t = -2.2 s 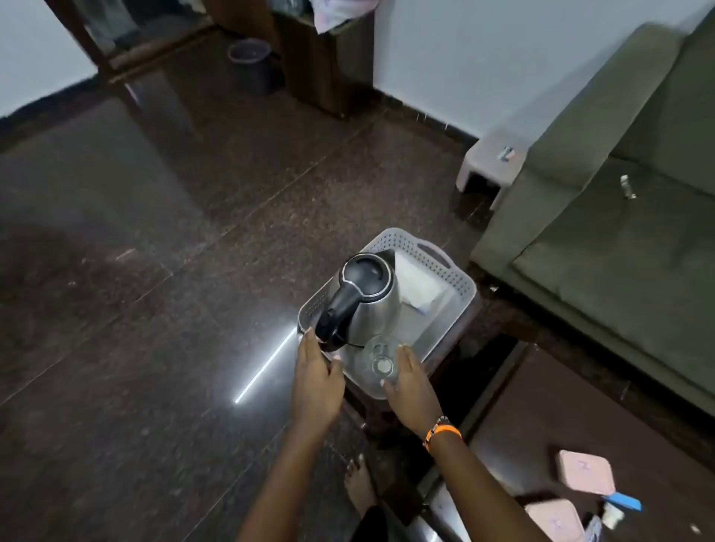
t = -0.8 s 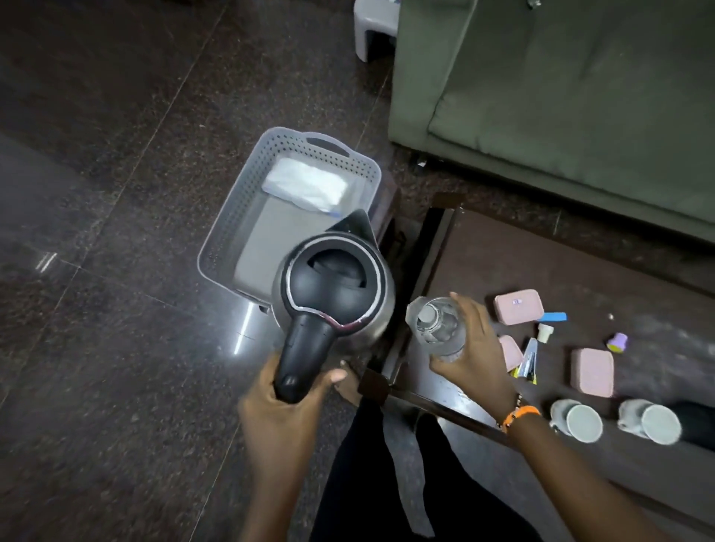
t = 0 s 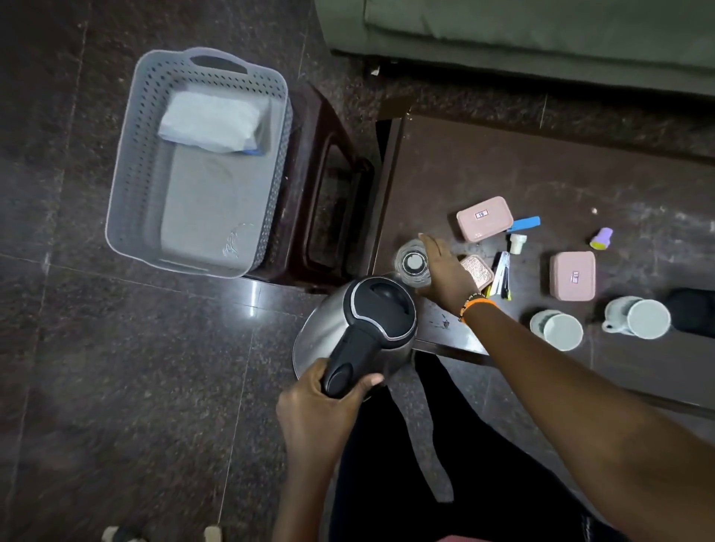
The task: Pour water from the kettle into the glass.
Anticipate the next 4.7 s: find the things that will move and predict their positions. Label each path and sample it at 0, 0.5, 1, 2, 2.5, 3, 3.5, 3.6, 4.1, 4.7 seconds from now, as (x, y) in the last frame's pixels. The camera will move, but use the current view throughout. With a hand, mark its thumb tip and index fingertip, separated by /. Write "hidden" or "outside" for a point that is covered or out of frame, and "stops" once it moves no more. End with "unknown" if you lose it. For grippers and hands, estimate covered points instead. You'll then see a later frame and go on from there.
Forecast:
steel electric kettle with black handle: (357, 333) (382, 328) (395, 321) (397, 323) (401, 321) (403, 323) stops
left hand: (379, 375)/(342, 391) (385, 356)/(370, 376) (392, 339)/(375, 367) (397, 324)/(376, 358) (402, 326)/(384, 359) (407, 327)/(387, 357) (408, 324)/(388, 356) stops
right hand: (415, 292)/(421, 237) (438, 287)/(437, 242) (438, 281)/(424, 234) (429, 277)/(422, 237) stops

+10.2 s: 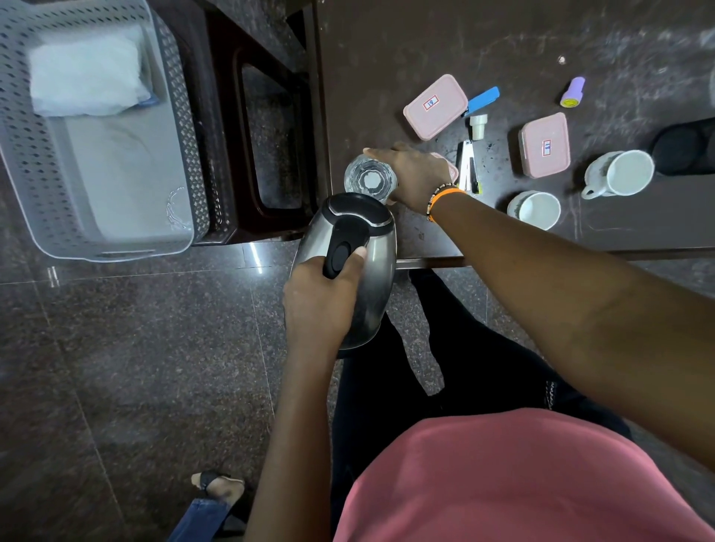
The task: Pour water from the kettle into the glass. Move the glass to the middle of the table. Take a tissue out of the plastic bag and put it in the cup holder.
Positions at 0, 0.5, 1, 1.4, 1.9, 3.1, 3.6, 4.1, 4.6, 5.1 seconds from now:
steel electric kettle with black handle: (344, 264) (334, 256) (177, 230) (27, 172) (55, 156) (60, 175) stops
clear drinking glass: (370, 179) (375, 176) (392, 174) (392, 174) (392, 174) (391, 168) (529, 74) (533, 84) (543, 81) (543, 81)
left hand: (359, 243)/(349, 286) (336, 293)/(309, 316) (130, 332)/(86, 326) outside (17, 222)/(1, 222) (363, 209)/(367, 186) (479, 147)/(491, 125) (480, 145)/(490, 124) (315, 178)/(311, 157) (144, 214)/(141, 198)
right hand: (385, 192)/(367, 148) (383, 197)/(370, 153) (253, 184)/(250, 165) (164, 168)/(172, 134) (189, 173)/(178, 144) (387, 205)/(390, 133) (528, 101)/(563, 27) (536, 109)/(565, 39) (345, 153)/(330, 145) (145, 136)/(134, 117)

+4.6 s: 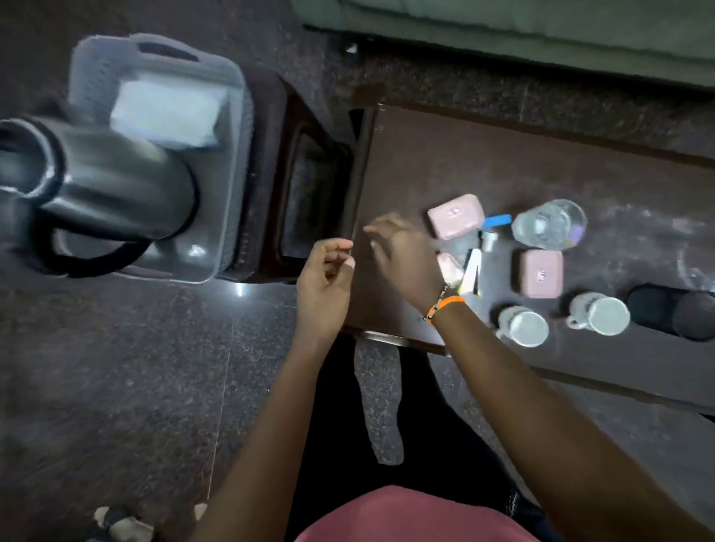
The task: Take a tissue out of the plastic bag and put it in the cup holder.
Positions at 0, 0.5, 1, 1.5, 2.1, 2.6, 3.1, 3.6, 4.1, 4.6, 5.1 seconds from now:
plastic zip bag with blue seal: (168, 112) (168, 112) (167, 114) (292, 206) (539, 291) (596, 313) (554, 333) (579, 347) (583, 333) (592, 329) (579, 328)
left hand: (349, 260)/(352, 243) (182, 245)/(184, 230) (153, 222)/(149, 218) (293, 240)/(272, 209) (552, 298)/(538, 303) (544, 330)/(564, 342) (552, 342)/(581, 365) (540, 352)/(567, 367) (552, 346)/(572, 356) (549, 340)/(571, 351) (553, 335)/(569, 346)
right hand: (378, 243)/(366, 231) (204, 175)/(199, 156) (190, 145)/(180, 129) (340, 237)/(325, 240) (564, 328)/(556, 315) (707, 344)/(669, 310) (553, 354)/(528, 339) (561, 332)/(548, 332) (570, 322)/(545, 312) (573, 288)/(584, 320) (537, 287)/(543, 297)

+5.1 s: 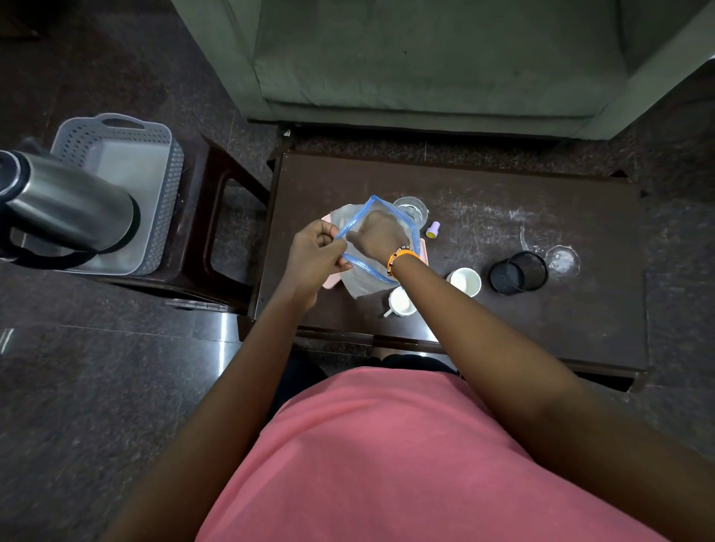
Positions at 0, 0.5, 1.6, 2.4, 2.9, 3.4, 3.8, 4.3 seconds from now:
plastic zip bag with blue seal: (372, 246) (371, 249) (362, 267) (349, 267) (357, 283) (411, 287) (441, 300) (455, 298)
white folded tissue: hidden hidden (352, 212) (364, 212) (403, 241) (464, 251) (531, 272) (527, 261)
left hand: (341, 243)/(341, 241) (339, 247)/(341, 245) (330, 251)/(322, 235) (319, 239)/(336, 234) (383, 235)/(383, 245) (418, 243)/(419, 261) (441, 274)/(452, 280) (455, 276)/(467, 279)
right hand: (351, 229)/(361, 238) (350, 233)/(358, 240) (384, 211)/(379, 197) (382, 197)/(377, 202) (401, 219)/(410, 208) (467, 261)/(473, 241) (538, 283)/(533, 267) (532, 271)/(529, 271)

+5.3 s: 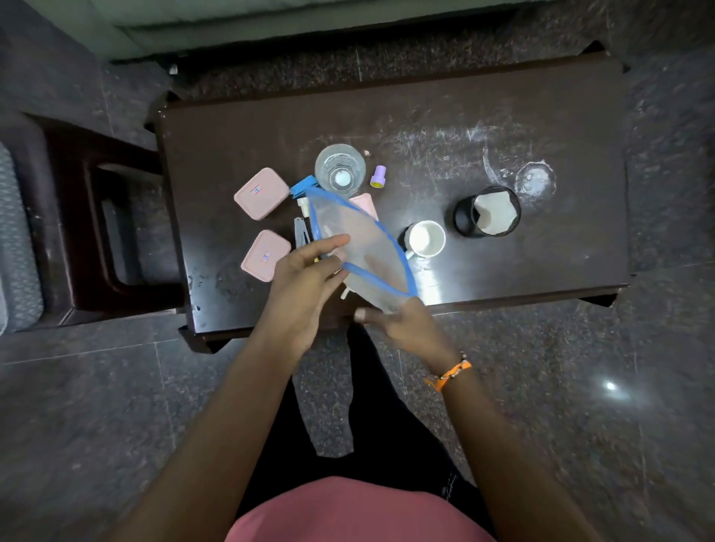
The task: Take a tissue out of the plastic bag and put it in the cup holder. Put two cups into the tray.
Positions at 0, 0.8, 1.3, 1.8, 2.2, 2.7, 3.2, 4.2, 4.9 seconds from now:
plastic zip bag with blue seal: (360, 248) (280, 325) (265, 331) (260, 288) stops
white folded tissue: (495, 212) (495, 212) (495, 212) (495, 212) (506, 205) (462, 178) (369, 131) (381, 160) (394, 161)
black mesh cup holder: (487, 212) (487, 212) (487, 212) (487, 212) (491, 209) (462, 182) (375, 133) (386, 160) (391, 164)
left hand: (342, 255)/(351, 233) (238, 313)/(237, 293) (223, 320)/(207, 310) (281, 305)/(282, 298) (358, 270)/(364, 263) (384, 252)/(389, 248) (349, 230)/(346, 218) (345, 223)/(327, 190) (348, 274)/(336, 271)
right hand: (359, 314)/(357, 286) (299, 331)/(301, 283) (294, 310)/(301, 310) (311, 266)/(308, 262) (456, 214)/(467, 194) (451, 199)/(469, 154) (378, 155)/(369, 104) (373, 186)/(384, 131) (432, 251)/(433, 255)

